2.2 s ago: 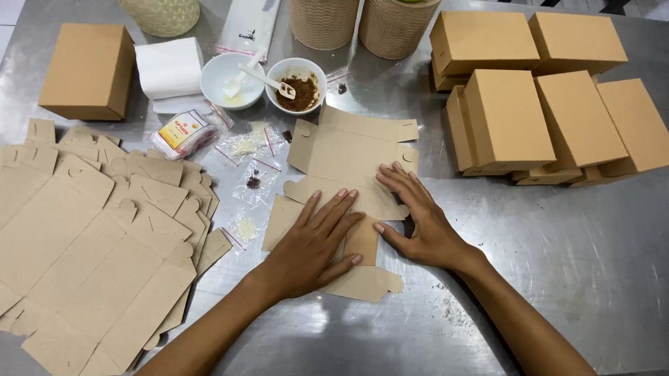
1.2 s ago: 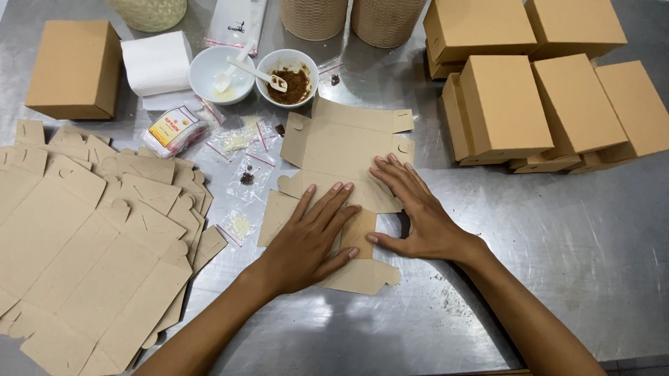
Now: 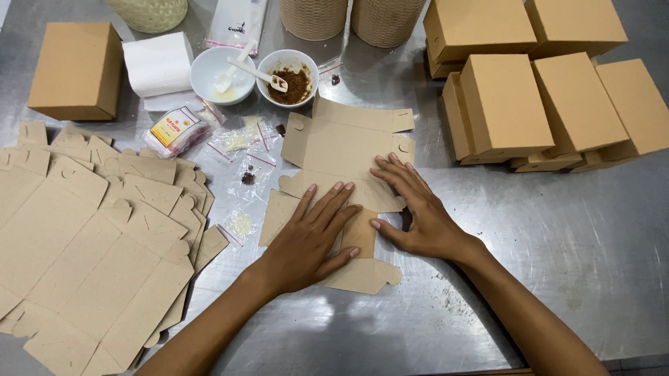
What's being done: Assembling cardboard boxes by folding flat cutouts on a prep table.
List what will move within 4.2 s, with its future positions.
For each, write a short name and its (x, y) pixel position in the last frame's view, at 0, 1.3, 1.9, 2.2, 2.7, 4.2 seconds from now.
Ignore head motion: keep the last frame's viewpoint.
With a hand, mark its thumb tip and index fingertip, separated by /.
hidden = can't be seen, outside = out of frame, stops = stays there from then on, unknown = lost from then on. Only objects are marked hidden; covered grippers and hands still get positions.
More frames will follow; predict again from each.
left hand: (361, 251)/(361, 210) (359, 252)/(359, 211) (274, 186)/(267, 186) (270, 209)/(265, 195) (272, 217)/(267, 191) (318, 227)/(326, 201)
right hand: (373, 224)/(368, 172) (364, 261)/(362, 177) (371, 227)/(367, 172) (374, 209)/(368, 170) (355, 236)/(340, 211) (364, 235)/(337, 237)

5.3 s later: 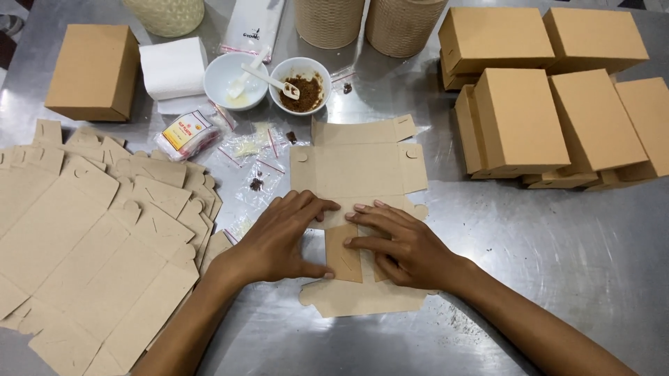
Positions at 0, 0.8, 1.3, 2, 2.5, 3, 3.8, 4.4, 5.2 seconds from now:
flat brown cardboard box cutout: (360, 210) (360, 211) (360, 211) (359, 210) (360, 212) (360, 213) (359, 213) (358, 221) (358, 274)
left hand: (327, 278)/(334, 211) (325, 234)/(331, 208) (327, 271)/(332, 206) (322, 235)/(332, 194) (325, 252)/(331, 197) (326, 264)/(333, 200) (321, 263)/(339, 225) (316, 267)/(330, 255) (307, 213)/(306, 195)
right hand: (376, 247)/(347, 246) (379, 245)/(347, 244) (381, 245)/(347, 244) (379, 245)/(347, 244) (378, 245)/(347, 243) (382, 245)/(352, 246) (408, 240)/(391, 232) (430, 254)/(440, 249) (414, 236)/(408, 231)

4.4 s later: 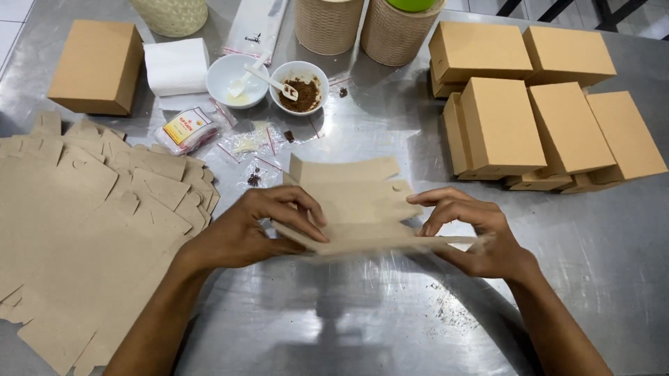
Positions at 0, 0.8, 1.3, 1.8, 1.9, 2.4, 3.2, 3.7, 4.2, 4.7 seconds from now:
flat brown cardboard box cutout: (353, 212) (352, 265) (349, 250) (349, 250) (347, 253) (333, 266) stops
left hand: (313, 253)/(327, 242) (305, 205)/(304, 189) (302, 208)/(292, 156) (334, 241)/(361, 220) (345, 245)/(359, 223) (364, 265)/(367, 221) stops
right hand: (420, 244)/(430, 239) (405, 231)/(399, 227) (394, 218)/(404, 217) (401, 210)/(397, 198) (394, 214)/(387, 198) (372, 237)/(365, 205) (379, 215)/(373, 178) (382, 202)/(374, 183) (375, 234)/(372, 184) (374, 241)/(371, 186)

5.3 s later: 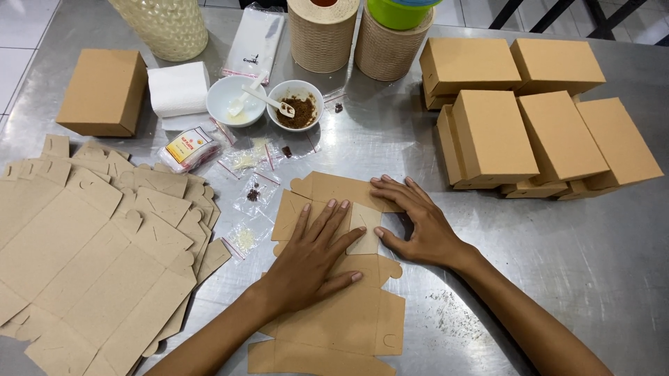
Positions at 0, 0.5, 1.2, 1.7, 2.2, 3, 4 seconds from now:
left hand: (363, 275)/(365, 229) (362, 275)/(365, 229) (362, 275)/(365, 228) (362, 275)/(365, 229) (362, 276)/(363, 232) (293, 224)/(280, 188) (297, 235)/(279, 185)
right hand: (375, 231)/(369, 191) (380, 214)/(371, 193) (375, 237)/(369, 191) (372, 250)/(370, 190) (377, 224)/(368, 187) stops

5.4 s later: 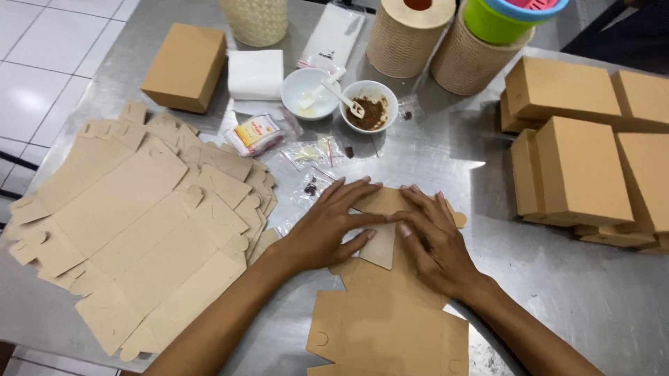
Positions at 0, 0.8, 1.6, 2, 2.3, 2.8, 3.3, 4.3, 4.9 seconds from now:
left hand: (371, 234)/(386, 221) (365, 251)/(381, 202) (364, 241)/(380, 195) (363, 225)/(378, 193) (364, 224)/(378, 196) (365, 248)/(380, 202) (366, 255)/(381, 205) (363, 228)/(375, 192) (365, 260)/(379, 199)
right hand: (401, 226)/(387, 220) (381, 258)/(380, 224) stops

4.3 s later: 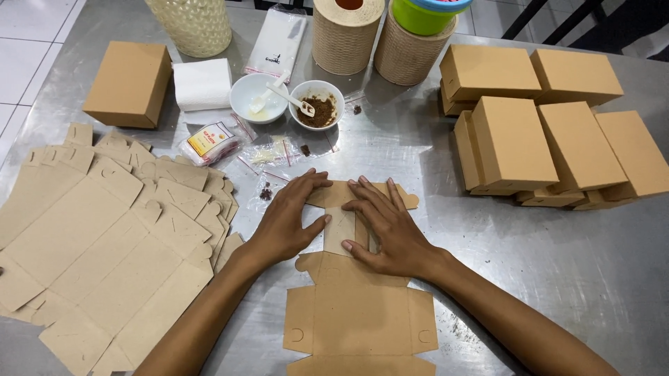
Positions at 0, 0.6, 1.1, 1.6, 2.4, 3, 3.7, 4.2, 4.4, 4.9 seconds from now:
flat brown cardboard box cutout: (361, 280) (360, 280) (360, 280) (361, 279) (360, 279) (361, 282) (359, 286) (358, 235) (375, 241) (346, 221)
left hand: (324, 220)/(331, 184) (328, 249)/(336, 191) (327, 232)/(333, 188) (325, 214)/(333, 187) (327, 241)/(334, 194) (322, 230)/(332, 193) (317, 225)/(321, 218) (302, 216)/(306, 211) (292, 267)/(307, 276) (373, 296)/(388, 300)
right hand: (343, 246)/(341, 209) (343, 244)/(343, 209) (343, 245)/(341, 210) (343, 244)/(341, 210) (343, 245)/(341, 208) (365, 227)/(363, 198) (414, 248)/(402, 208) (427, 197)/(434, 186) (417, 166)/(415, 144) (410, 156)/(391, 161)

